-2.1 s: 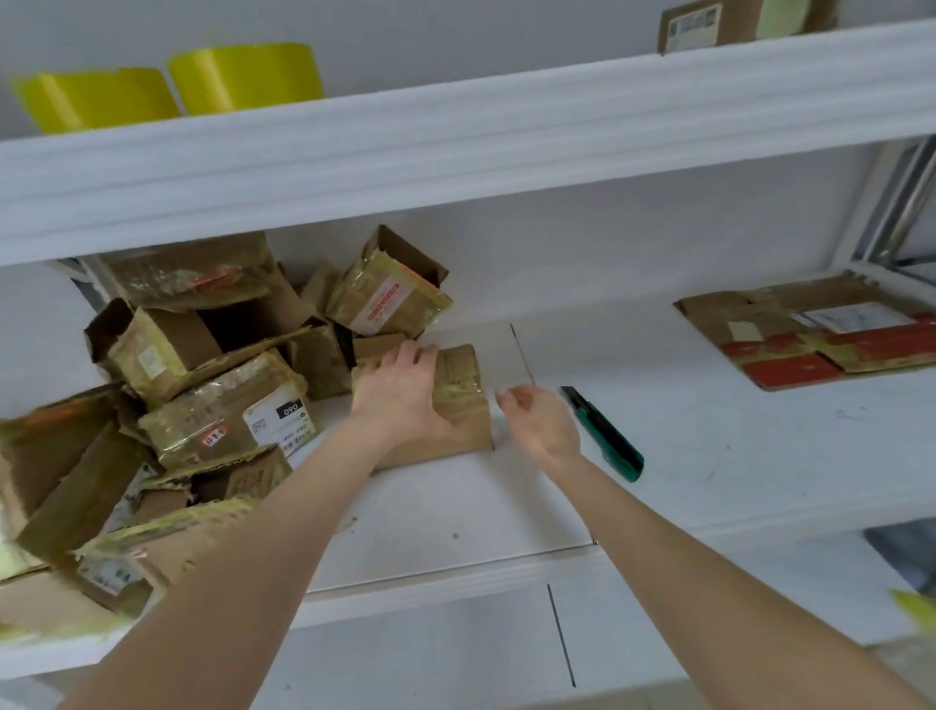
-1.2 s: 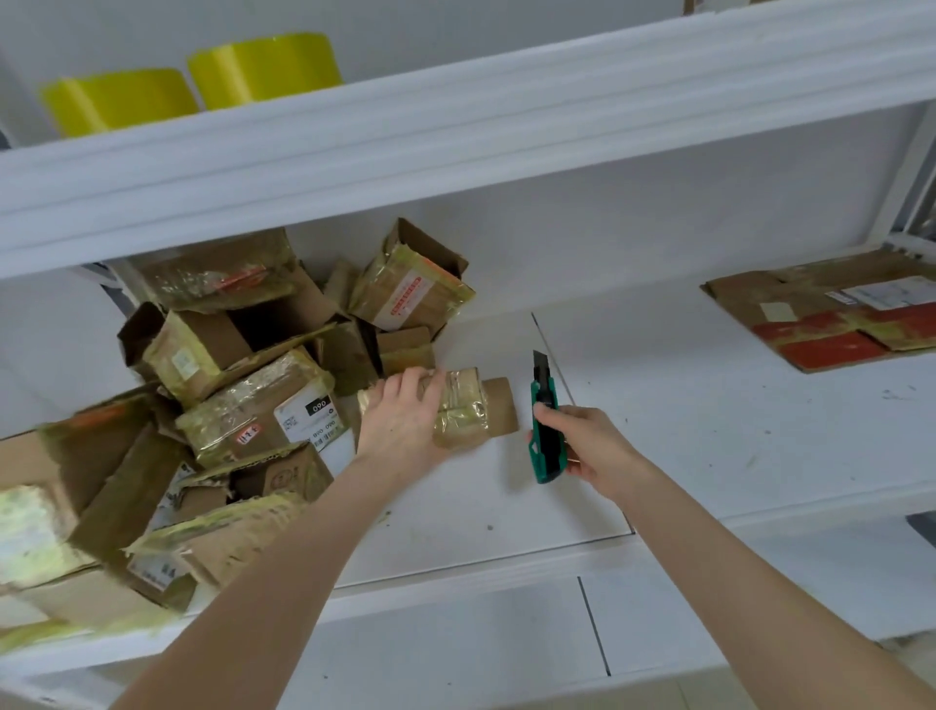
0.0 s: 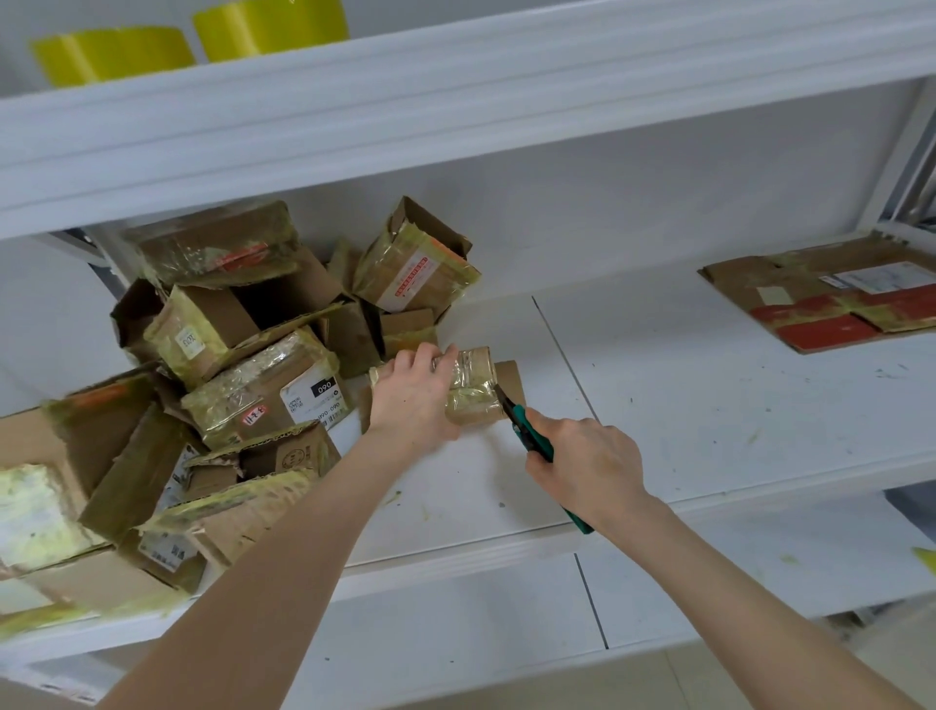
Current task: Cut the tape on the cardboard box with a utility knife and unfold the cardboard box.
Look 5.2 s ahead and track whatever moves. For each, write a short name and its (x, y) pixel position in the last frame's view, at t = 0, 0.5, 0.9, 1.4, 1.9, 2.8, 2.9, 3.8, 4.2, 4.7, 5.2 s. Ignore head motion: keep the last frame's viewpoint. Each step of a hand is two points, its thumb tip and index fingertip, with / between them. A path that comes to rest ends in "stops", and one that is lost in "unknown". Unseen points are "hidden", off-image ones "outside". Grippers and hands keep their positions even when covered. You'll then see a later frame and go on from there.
green utility knife: (540, 449) (516, 367) (480, 326) (499, 338) (529, 409) (514, 445) (496, 420) (539, 404) (536, 411) (548, 449) (535, 413)
small taped cardboard box: (446, 389) (457, 366) (442, 384) (463, 382) (474, 388) (438, 371) (438, 369) (430, 382) (431, 388) (430, 389) (448, 380)
left hand: (464, 422)/(450, 341) (495, 374)/(443, 300) (429, 334)/(407, 296) (449, 335)/(434, 312) (462, 334)/(452, 314) (416, 323)/(389, 312) (412, 322)/(388, 313) (454, 413)/(428, 331) (449, 418)/(429, 337) (449, 417)/(432, 338) (489, 391)/(433, 318)
right hand: (534, 434)/(524, 413) (512, 368)/(505, 370) (478, 314)/(475, 312) (498, 332)/(494, 327) (522, 397)/(515, 364) (509, 443)/(504, 436) (491, 420)/(489, 414) (529, 393)/(531, 383) (535, 404)/(516, 394) (535, 439)/(518, 426) (529, 413)/(536, 416)

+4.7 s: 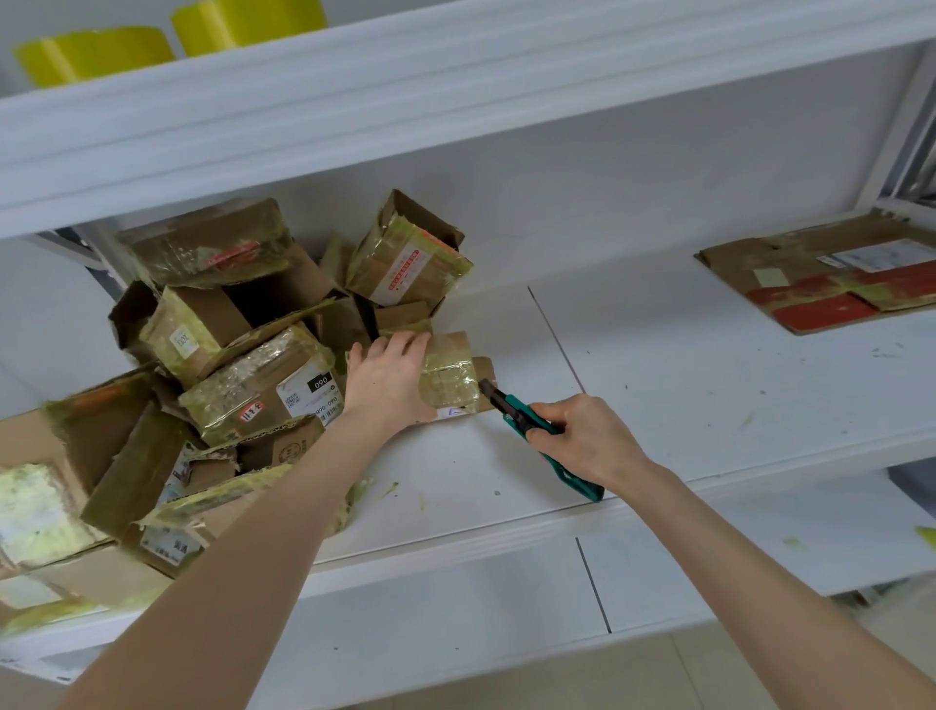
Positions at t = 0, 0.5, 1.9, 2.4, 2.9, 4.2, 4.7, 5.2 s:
green utility knife: (538, 436) (528, 401) (534, 429) stops
small taped cardboard box: (424, 381) (441, 371) (452, 378) (461, 366) (470, 369) (454, 367) (473, 353) (481, 345)
left hand: (443, 408)/(424, 330) (481, 380)/(425, 310) (428, 340)/(412, 370) (436, 337)/(426, 358) (448, 354)/(432, 371) (428, 374)/(349, 328) (380, 387)/(406, 382) (413, 377)/(364, 333)
right hand: (528, 427)/(511, 414) (524, 402)/(532, 405) (453, 359)/(485, 373) (505, 378)/(501, 370) (531, 363)/(532, 377) (517, 349)/(513, 366) (561, 349)/(544, 344) (536, 369)/(541, 345)

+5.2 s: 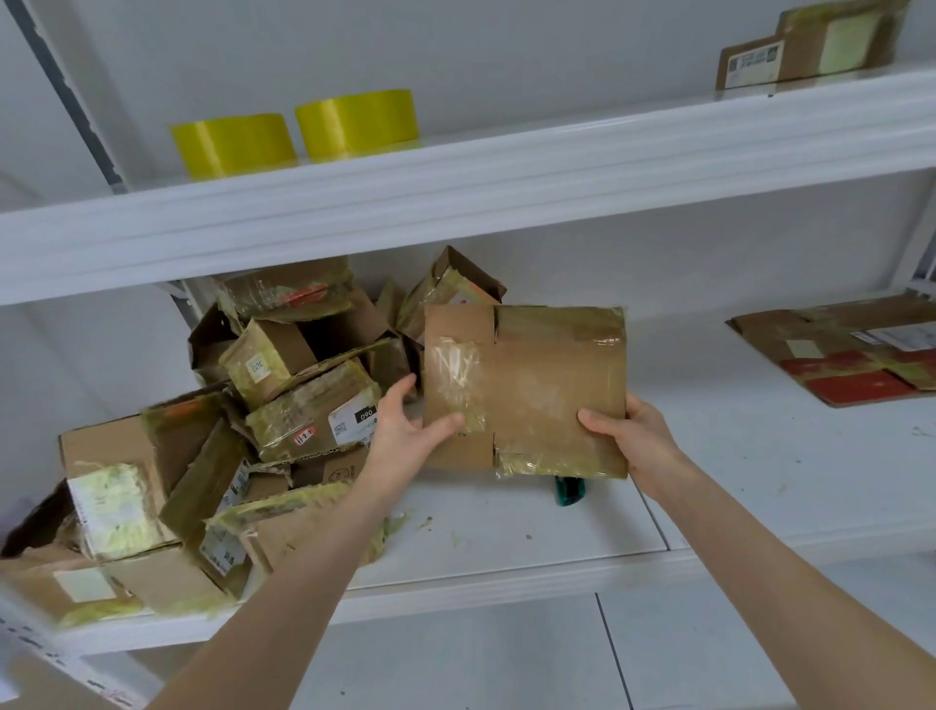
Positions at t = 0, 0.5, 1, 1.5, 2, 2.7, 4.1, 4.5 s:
green utility knife: (569, 486) (570, 457) (600, 417) (615, 442) stops
small taped cardboard box: (524, 391) (439, 414) (505, 480) (504, 494) (501, 493) (503, 480) (851, 318) (852, 322)
left hand: (461, 415)/(418, 372) (408, 372)/(369, 357) (452, 455)/(421, 443) (490, 467)/(484, 434) (494, 479)/(479, 445) (478, 479)/(447, 451) (887, 323)/(876, 312) (851, 382)/(822, 335)
right hand: (574, 418)/(579, 396) (580, 432)/(571, 425) (585, 427)/(580, 421) (501, 469)/(499, 438) (499, 469)/(499, 437) (528, 476)/(548, 434) outside (897, 373)/(888, 328)

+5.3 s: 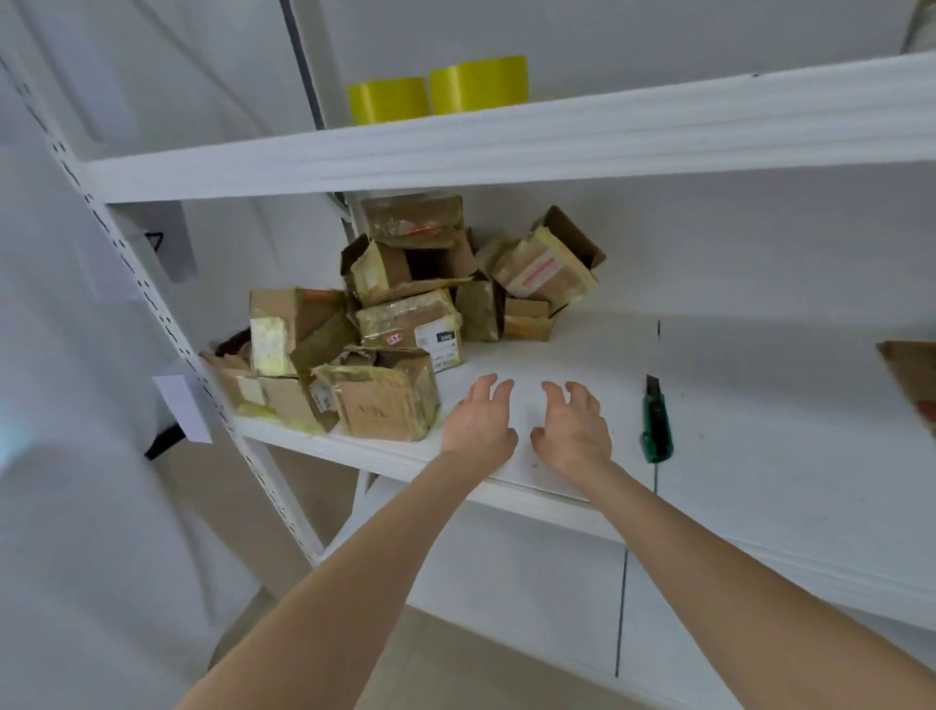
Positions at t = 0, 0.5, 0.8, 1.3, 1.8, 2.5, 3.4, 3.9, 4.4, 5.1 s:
green utility knife: (655, 422) (655, 422) (655, 422) (655, 422) (655, 422) (656, 420) (557, 393) (550, 406) (548, 427) (537, 367)
small cardboard box with yellowish tape: (380, 392) (398, 403) (431, 397) (516, 391) (510, 386) (510, 380) (503, 377) (510, 378) (516, 379) (533, 367)
left hand: (508, 423)/(507, 371) (342, 349)/(317, 329) (382, 362)/(357, 327) (453, 356)/(443, 338) (460, 364)/(458, 343) (484, 390)/(490, 316) (469, 391)/(487, 328) (471, 393)/(489, 328) (473, 387)/(492, 326) (511, 372)/(481, 302)
right hand: (536, 422)/(549, 377) (384, 409)/(439, 352) (424, 388)/(447, 348) (542, 346)/(556, 367) (509, 404)/(515, 395) (599, 403)/(618, 395) (551, 383)/(547, 399) (534, 398)/(541, 375) (533, 412)/(537, 394) (521, 348)/(527, 357)

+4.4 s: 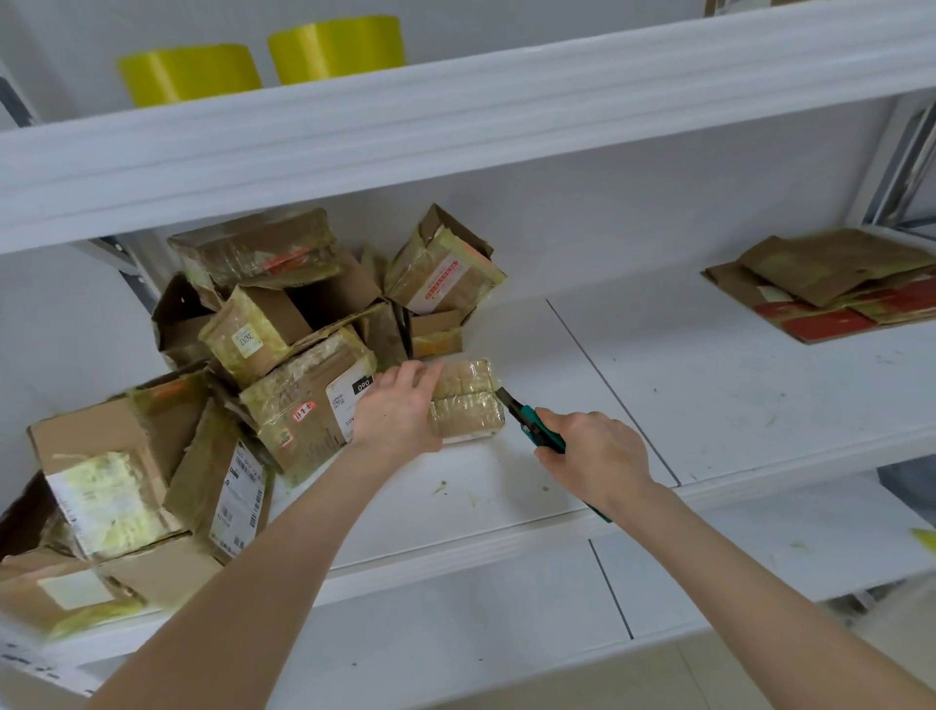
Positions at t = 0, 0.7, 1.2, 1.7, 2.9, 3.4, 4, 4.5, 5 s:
green utility knife: (548, 442) (513, 382) (520, 382) (515, 404) (517, 421) (484, 376) (493, 367) (484, 364) (544, 417)
small cardboard box with yellowish tape: (446, 403) (466, 382) (464, 392) (472, 393) (462, 380) (418, 397) (439, 396) (440, 400) (445, 404)
left hand: (441, 432)/(437, 354) (491, 398)/(420, 329) (439, 348)/(432, 330) (446, 345)/(444, 331) (437, 338)/(433, 319) (374, 413)/(338, 373) (380, 384)/(368, 383) (360, 404)/(349, 387) (459, 424)/(435, 348)
right hand: (544, 433)/(532, 412) (501, 367)/(510, 375) (506, 376)/(508, 367) (513, 403)/(508, 373) (510, 422)/(510, 420) (479, 376)/(479, 371) (493, 367)/(495, 360) (488, 365)/(487, 355) (537, 399)/(536, 386)

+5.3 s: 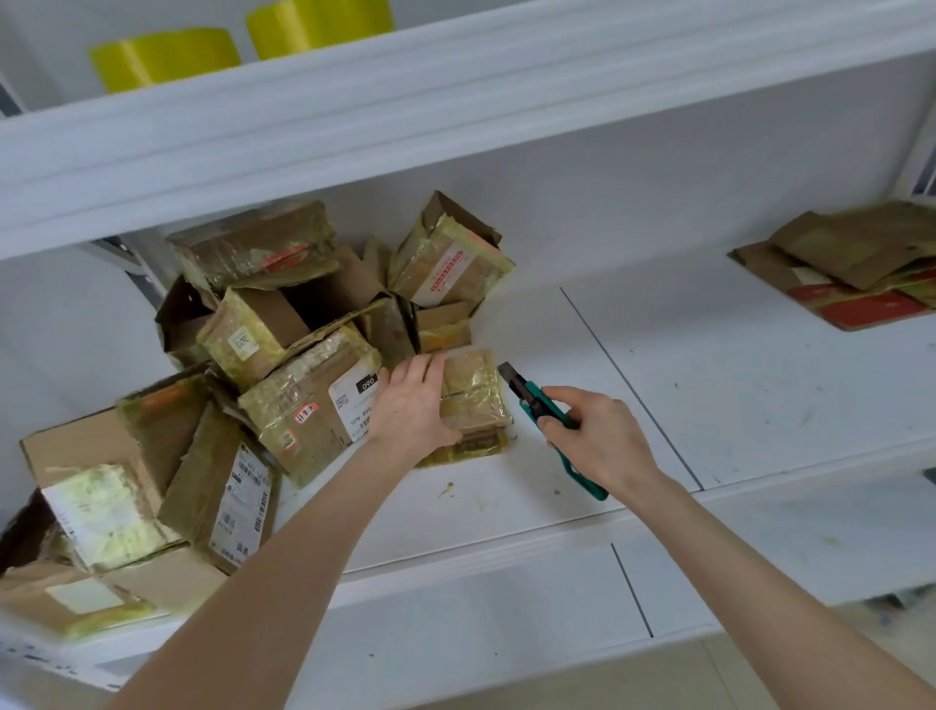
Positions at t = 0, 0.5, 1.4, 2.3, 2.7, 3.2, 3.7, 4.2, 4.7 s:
green utility knife: (553, 429) (566, 453) (520, 417) (542, 440) (542, 440) (542, 440) (542, 440) (542, 440) hidden
small cardboard box with yellowish tape: (450, 405) (452, 408) (451, 413) (445, 415) (451, 421) (445, 416) (450, 404) (454, 379) (458, 380)
left hand: (463, 429)/(440, 349) (463, 429)/(443, 351) (451, 403)/(422, 354) (421, 387)/(397, 359) (419, 389)/(411, 387) (409, 367)/(397, 355) (400, 368)/(389, 392) (395, 408)/(389, 423) (407, 385)/(408, 407)
right hand: (541, 409)/(534, 382) (548, 433)/(536, 399) (511, 387)/(528, 412) (465, 398)/(459, 413) (483, 405)/(475, 416) (477, 402)/(469, 414) (487, 397)/(481, 405) (484, 376)/(480, 392) (489, 377)/(492, 382)

